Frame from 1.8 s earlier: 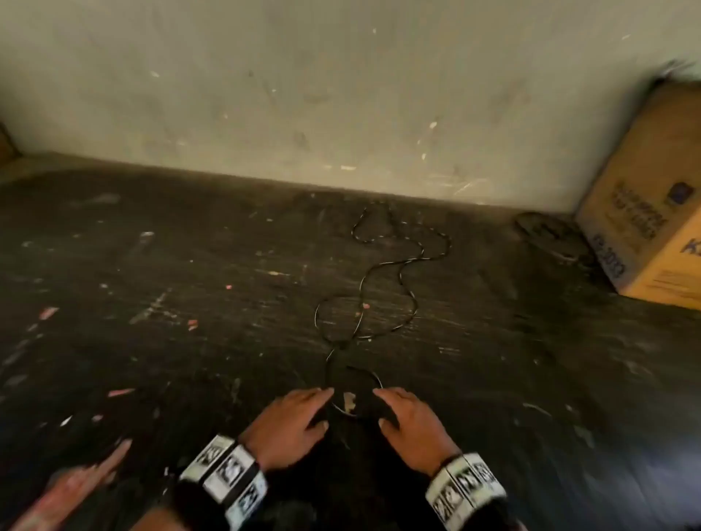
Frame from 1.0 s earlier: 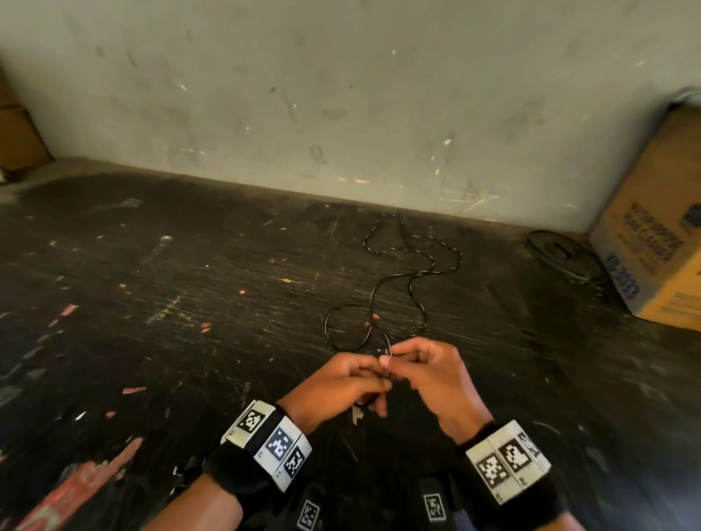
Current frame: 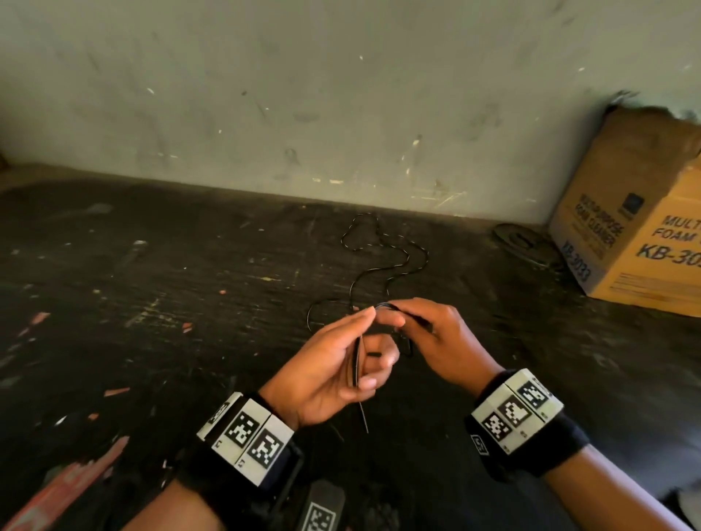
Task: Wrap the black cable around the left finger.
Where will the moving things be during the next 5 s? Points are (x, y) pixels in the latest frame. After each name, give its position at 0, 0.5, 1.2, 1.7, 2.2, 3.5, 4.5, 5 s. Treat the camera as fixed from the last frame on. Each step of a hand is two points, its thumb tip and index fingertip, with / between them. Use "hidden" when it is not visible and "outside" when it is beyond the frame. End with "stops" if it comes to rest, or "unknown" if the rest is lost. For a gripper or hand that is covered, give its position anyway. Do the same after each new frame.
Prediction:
black cable: (370, 298) (394, 304) (399, 307) (414, 315) (364, 293) (374, 297) (379, 329) (355, 316)
left hand: (375, 311)/(405, 322) (415, 320)/(438, 297) (428, 322)/(435, 288) (439, 334)/(477, 319) (407, 263)/(398, 220) (412, 241)/(431, 214) (415, 280)/(464, 262) (388, 257)/(399, 220)
right hand: (395, 317)/(377, 304) (427, 340)/(420, 350) (415, 401)/(415, 409) (468, 271)/(470, 271) (398, 361)/(382, 361) (396, 348)/(384, 357) (425, 293)/(418, 311) (353, 415)/(349, 405)

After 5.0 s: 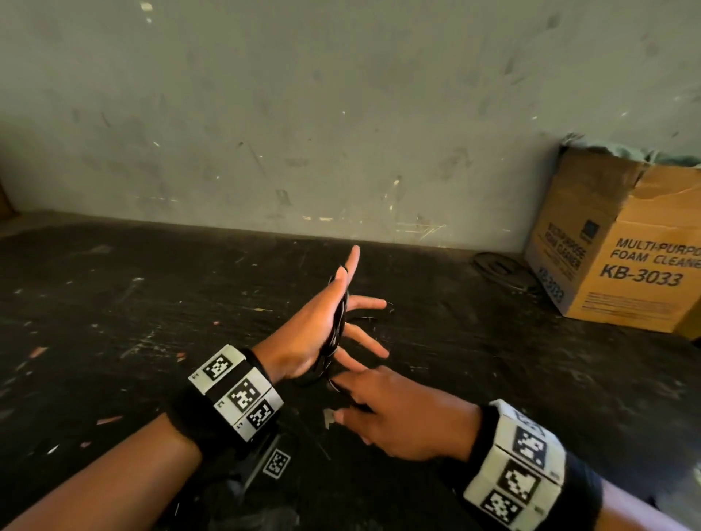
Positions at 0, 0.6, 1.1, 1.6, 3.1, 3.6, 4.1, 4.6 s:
black cable: (334, 332) (353, 370) (340, 306) (341, 342) (353, 347) (363, 331) (347, 266) (313, 253)
left hand: (352, 271)/(365, 243) (371, 326)/(411, 312) (347, 244)/(382, 227) (356, 304)/(375, 301) (382, 301)/(397, 305) (393, 336)/(419, 291) (364, 202)/(370, 176) (317, 194)/(298, 176)
right hand: (328, 409)/(326, 405) (404, 273)/(404, 279) (349, 357)/(332, 372) (361, 342)/(370, 351) (363, 363)/(362, 370) (427, 256)/(449, 260) (359, 326)/(346, 333) (373, 319)/(364, 308)

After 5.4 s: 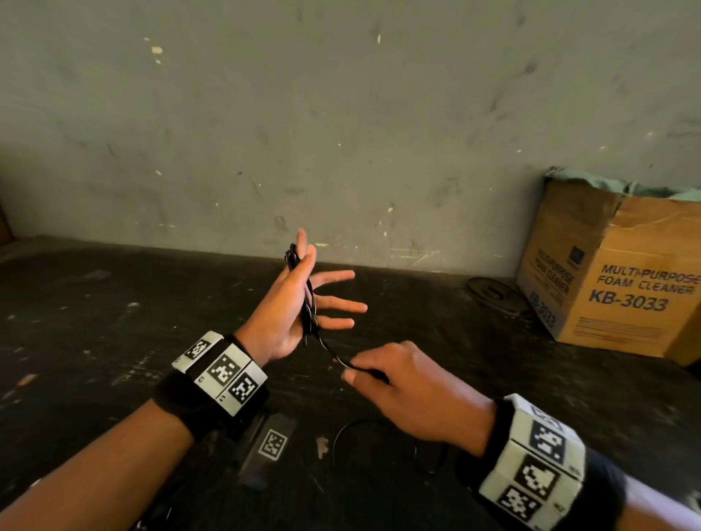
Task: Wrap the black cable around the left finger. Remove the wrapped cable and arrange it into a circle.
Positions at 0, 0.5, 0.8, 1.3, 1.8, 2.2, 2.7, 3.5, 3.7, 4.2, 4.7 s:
black cable: (307, 301) (335, 368) (340, 354) (302, 299) (298, 328) (311, 340) (298, 292) (318, 371) (304, 376) (241, 411) outside
left hand: (318, 244)/(309, 225) (350, 323)/(386, 349) (379, 374)/(397, 306) (331, 254)/(339, 213) (328, 318)/(346, 278) (351, 367)/(372, 295) (326, 251)/(325, 204) (334, 310)/(370, 386) (326, 309)/(352, 383) (238, 318)/(233, 378) (101, 478)/(123, 498)
right hand: (341, 370)/(351, 398) (383, 297)/(391, 298) (377, 275)/(389, 278) (318, 361)/(300, 373) (297, 376)/(304, 392) (348, 279)/(367, 285) (321, 337)/(307, 349) (325, 347)/(332, 331) (322, 342)/(303, 305) (245, 325)/(251, 356) (99, 483)/(113, 510)

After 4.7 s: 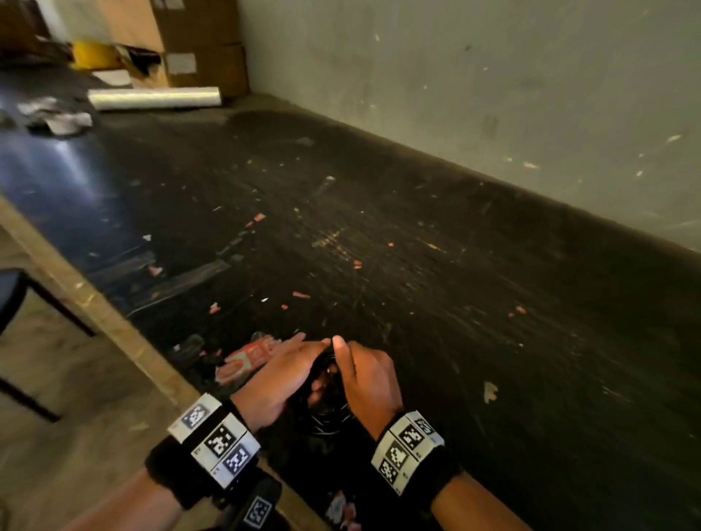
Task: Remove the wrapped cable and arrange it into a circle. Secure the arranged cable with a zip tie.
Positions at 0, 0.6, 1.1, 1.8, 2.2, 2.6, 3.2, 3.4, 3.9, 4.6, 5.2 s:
black cable: (325, 396) (269, 351) (309, 364) (402, 341) (420, 332) (407, 297) (417, 310) (423, 315) (431, 316) (429, 317) (349, 297)
black cable tie strap: hidden (336, 374) (350, 333) (449, 299) (462, 292) (432, 293) (431, 300) (441, 297) (462, 275) (467, 290) (384, 304)
left hand: (332, 333)/(338, 353) (294, 311)/(286, 328) (341, 339)/(336, 344) (419, 305)/(428, 319) (431, 282)/(437, 295) (411, 247)/(419, 256) (428, 262)/(418, 288) (436, 268)/(436, 285) (435, 276)/(423, 290) (447, 273)/(432, 290) (343, 284)/(347, 286)
right hand: (334, 339)/(333, 360) (343, 369)/(347, 359) (344, 334)/(343, 330) (450, 296)/(444, 293) (456, 299)/(456, 286) (421, 298)/(431, 293) (433, 297)/(433, 294) (435, 296)/(433, 290) (461, 286)/(456, 279) (470, 289)/(461, 286) (389, 299)/(386, 299)

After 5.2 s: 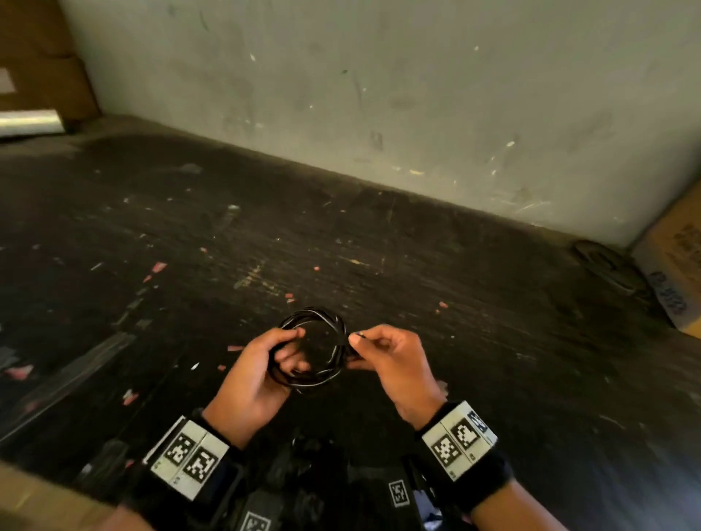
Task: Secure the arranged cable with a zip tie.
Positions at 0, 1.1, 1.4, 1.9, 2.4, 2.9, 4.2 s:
black cable: (309, 348) (320, 423) (366, 421) (448, 429) (477, 436) (491, 431) (531, 456)
black cable tie strap: hidden (338, 378) (397, 376) (530, 390) (507, 419) (495, 403) (534, 404)
left hand: (298, 335)/(304, 337) (339, 382)/(338, 401) (378, 356)/(387, 384) (443, 360)/(444, 391) (475, 366)/(473, 395) (473, 369)/(476, 395) (528, 400)/(531, 433)
right hand: (350, 338)/(348, 340) (345, 380)/(338, 383) (396, 391)/(390, 363) (519, 400)/(521, 386) (496, 425)/(489, 412) (496, 422)/(486, 410) (529, 413)/(533, 410)

